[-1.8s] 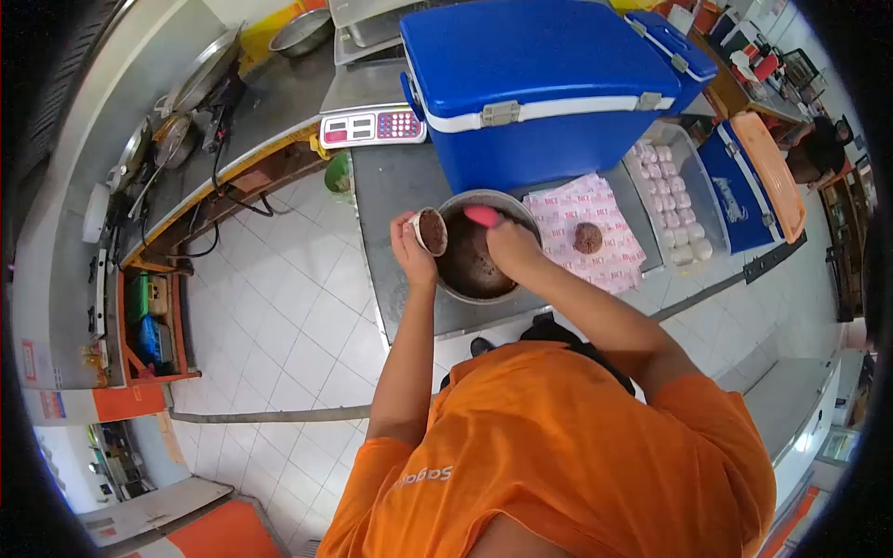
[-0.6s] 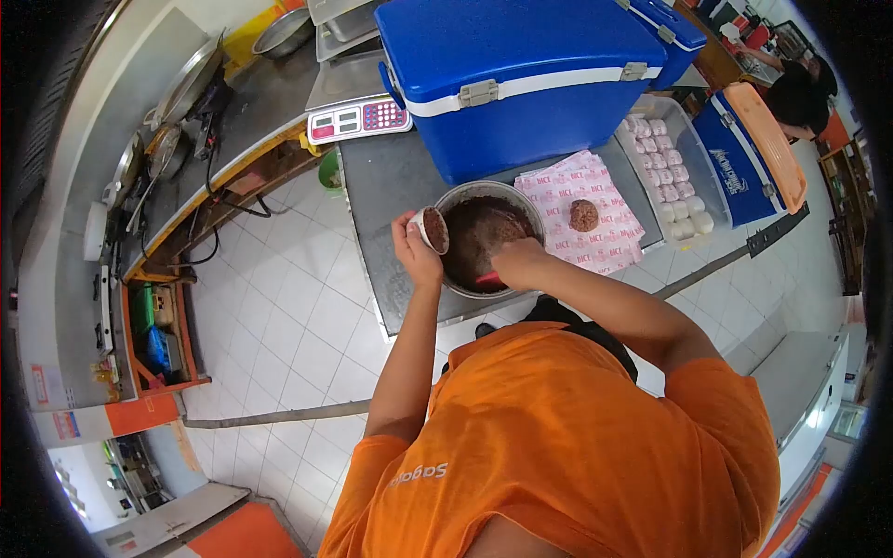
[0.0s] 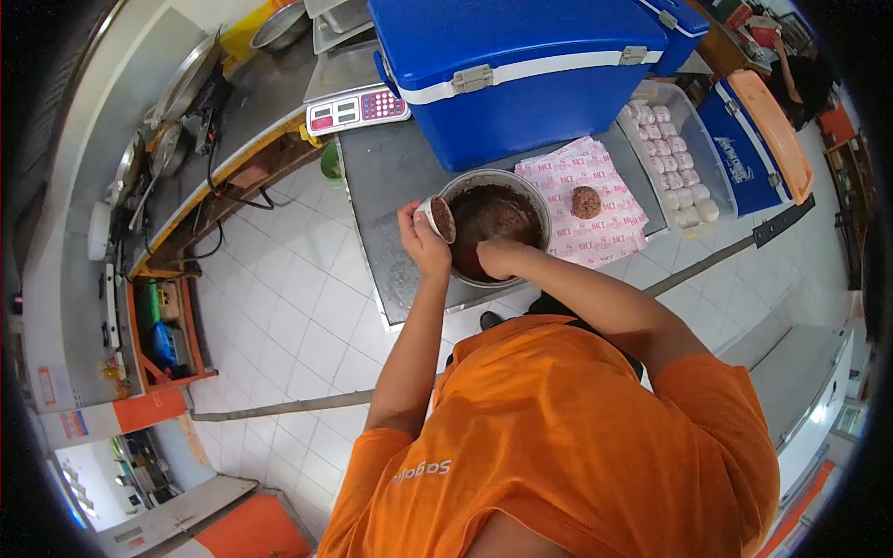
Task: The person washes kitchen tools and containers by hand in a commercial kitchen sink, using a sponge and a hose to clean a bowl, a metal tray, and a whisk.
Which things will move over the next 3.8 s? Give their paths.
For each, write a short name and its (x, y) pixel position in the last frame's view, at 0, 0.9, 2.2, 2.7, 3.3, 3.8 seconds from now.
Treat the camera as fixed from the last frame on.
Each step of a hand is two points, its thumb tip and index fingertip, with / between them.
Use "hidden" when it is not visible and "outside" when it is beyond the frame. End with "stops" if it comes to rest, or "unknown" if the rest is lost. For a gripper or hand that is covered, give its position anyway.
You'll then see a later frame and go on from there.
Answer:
red rice paddle: (495, 256) (482, 212) (468, 230) stops
small rice mold cup: (440, 219) (453, 219) (495, 269) (519, 229) stops
left hand: (417, 215)/(421, 206) (420, 202)/(449, 191) (511, 291)/(495, 242) (555, 224)/(516, 219) (610, 237)/(608, 233) (608, 233)/(602, 215)
right hand: (492, 260)/(492, 262) (522, 238)/(517, 211) (538, 224)/(540, 200) (636, 250)/(629, 240) (640, 225)/(633, 220) (630, 228)/(624, 217)

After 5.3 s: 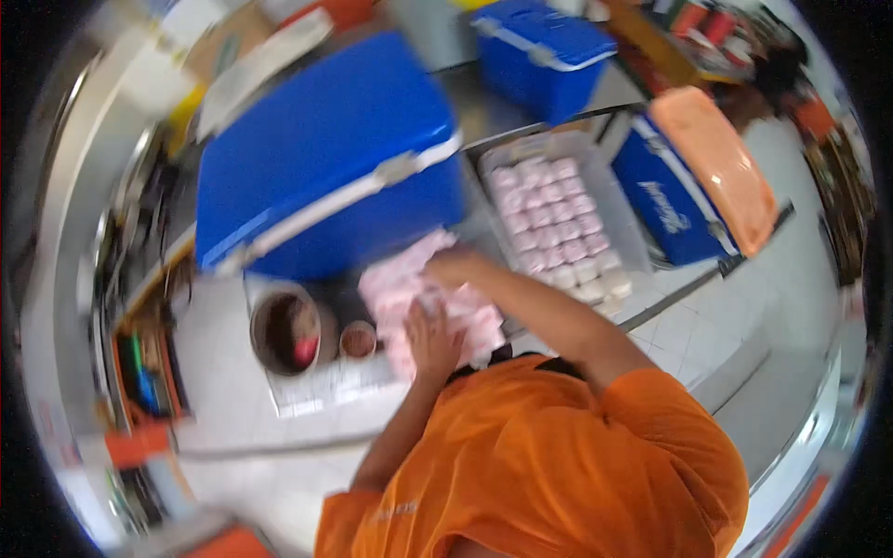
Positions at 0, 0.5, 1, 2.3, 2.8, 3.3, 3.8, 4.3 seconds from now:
left hand: (462, 331)/(440, 300) (455, 333)/(434, 312) (441, 348)/(432, 319) (446, 342)/(431, 309) (457, 337)/(440, 306) (463, 327)/(442, 299) (432, 341)/(430, 317) (412, 303)/(408, 286)
right hand: (433, 292)/(435, 287) (433, 319)/(431, 307) (435, 305)/(432, 297) (456, 293)/(461, 281) (450, 269)/(463, 259) (433, 294)/(430, 287) (443, 318)/(436, 299) (452, 288)/(452, 283)

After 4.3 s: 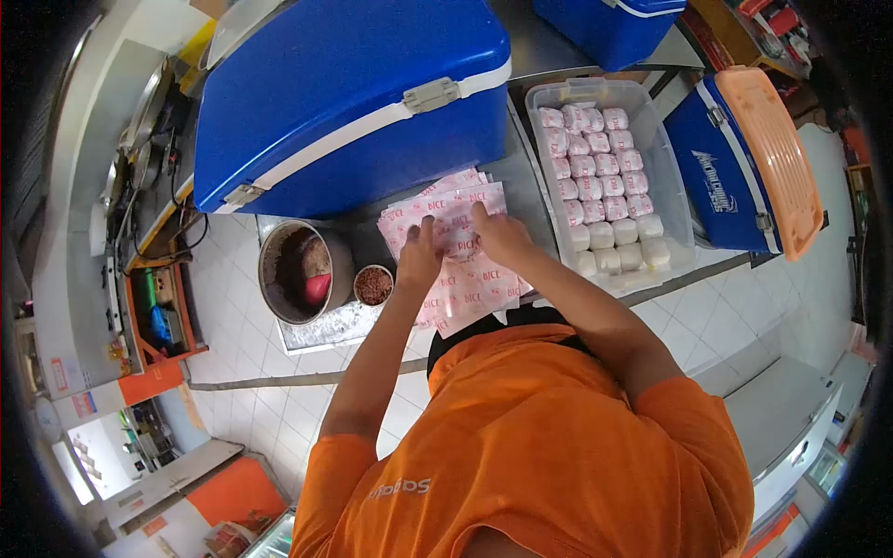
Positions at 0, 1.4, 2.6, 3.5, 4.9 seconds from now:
small rice mold cup: (373, 285) (373, 285) (400, 283) (380, 290) (380, 290)
rice portion with pink wrapper: (456, 233) (553, 201) (590, 138) (578, 141) (578, 141)
left hand: (437, 247)/(434, 227) (509, 256)/(491, 221) (429, 285)/(377, 268) (452, 309)/(438, 295) (483, 285)/(466, 256)
right hand: (484, 233)/(484, 228) (570, 201)/(573, 195) (577, 147)/(593, 129) (501, 261)/(507, 259) (470, 260)/(465, 242)

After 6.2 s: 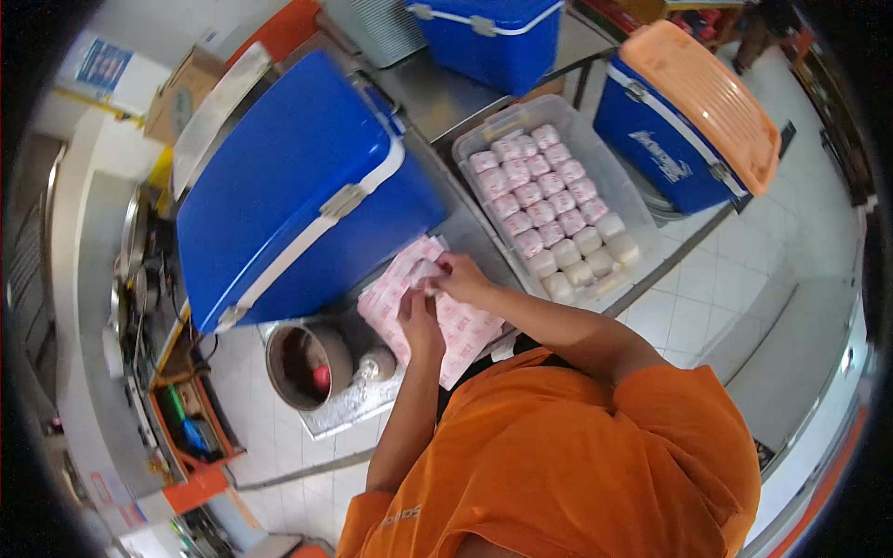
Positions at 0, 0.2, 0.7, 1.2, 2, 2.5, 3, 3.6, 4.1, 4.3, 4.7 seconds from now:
rice portion with pink wrapper: (426, 278) (440, 292) (548, 181) (537, 164) (541, 163) (541, 163) hidden hidden hidden hidden hidden
orange plastic bin lid: (700, 103) (700, 103) (700, 103) (700, 103) (700, 103) (709, 107) (607, 200) (571, 204) (554, 207) (565, 199) (565, 199)
left hand: (420, 290)/(417, 286) (445, 290)/(430, 283) (462, 300)/(427, 275) (471, 320)/(452, 289) (542, 368)/(534, 355) (552, 298)/(526, 301) (546, 311)/(556, 309) (539, 341)/(538, 339) (431, 346)/(390, 353) (433, 348)/(381, 351) (424, 343)/(390, 341)
right hand: (428, 281)/(441, 274) (453, 302)/(459, 293) (545, 192)/(557, 176) (534, 155)/(539, 155) (746, 227)/(741, 234) (768, 169)/(765, 162) (699, 231)/(701, 205) (636, 274)/(642, 259) (601, 287)/(599, 288) (603, 293)/(607, 295) (566, 318)/(569, 297)

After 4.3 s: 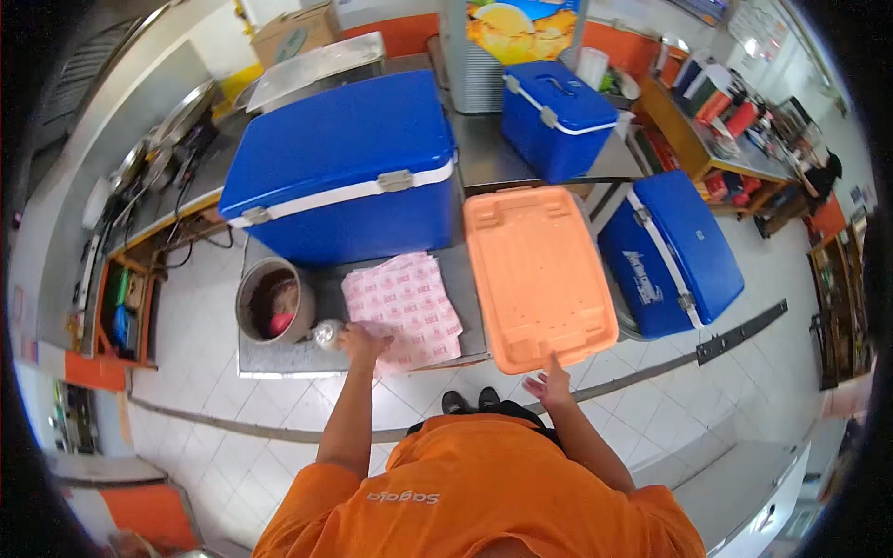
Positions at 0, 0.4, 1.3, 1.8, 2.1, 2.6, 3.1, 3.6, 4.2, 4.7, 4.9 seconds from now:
small rice mold cup: (328, 335) (328, 335) (328, 335) (328, 335) (328, 335) (328, 335) (328, 335) (328, 335) (329, 350) (292, 554) outside
stack of pink wrapping papers: (402, 311) (397, 313) (404, 357) outside outside outside stops
left hand: (388, 341)/(345, 323) (380, 339)/(352, 324) (369, 372)/(393, 352) outside outside outside (306, 495)/(315, 489) (240, 383)/(236, 372) (325, 344)/(331, 341) (296, 540)/(297, 541) outside
right hand: (547, 357)/(550, 364) (511, 353)/(519, 339) (456, 472)/(474, 462) outside outside unknown

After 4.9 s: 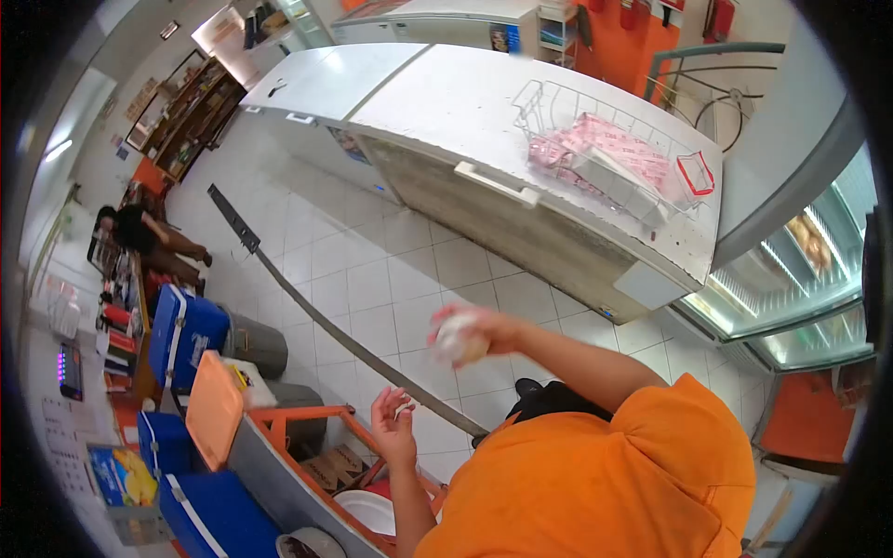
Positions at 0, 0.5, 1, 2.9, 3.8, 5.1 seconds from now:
metal cooking pot: (310, 547) (310, 547) (310, 547) outside (735, 534) hidden
red rice paddle: outside outside outside outside (732, 544) hidden
small rice mold cup: (460, 339) (664, 172) hidden hidden hidden hidden
left hand: (406, 401)/(396, 390) (453, 480)/(444, 475) outside outside outside unknown
right hand: (461, 327)/(436, 319) (524, 260)/(496, 269) (393, 550)/(400, 544) outside unknown

